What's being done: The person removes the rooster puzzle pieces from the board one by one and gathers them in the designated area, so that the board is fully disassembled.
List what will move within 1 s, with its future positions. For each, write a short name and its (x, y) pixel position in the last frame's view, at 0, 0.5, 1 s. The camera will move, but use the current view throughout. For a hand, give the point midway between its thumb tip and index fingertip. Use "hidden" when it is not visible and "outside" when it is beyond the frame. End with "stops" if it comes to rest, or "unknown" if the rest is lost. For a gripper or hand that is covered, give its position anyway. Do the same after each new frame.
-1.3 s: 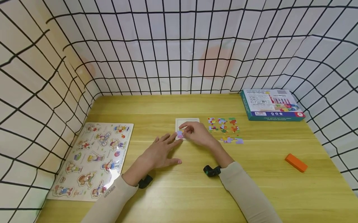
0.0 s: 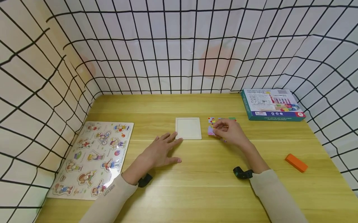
purple puzzle piece: (211, 131) (214, 137) (214, 139)
right hand: (216, 129) (218, 134) (220, 137)

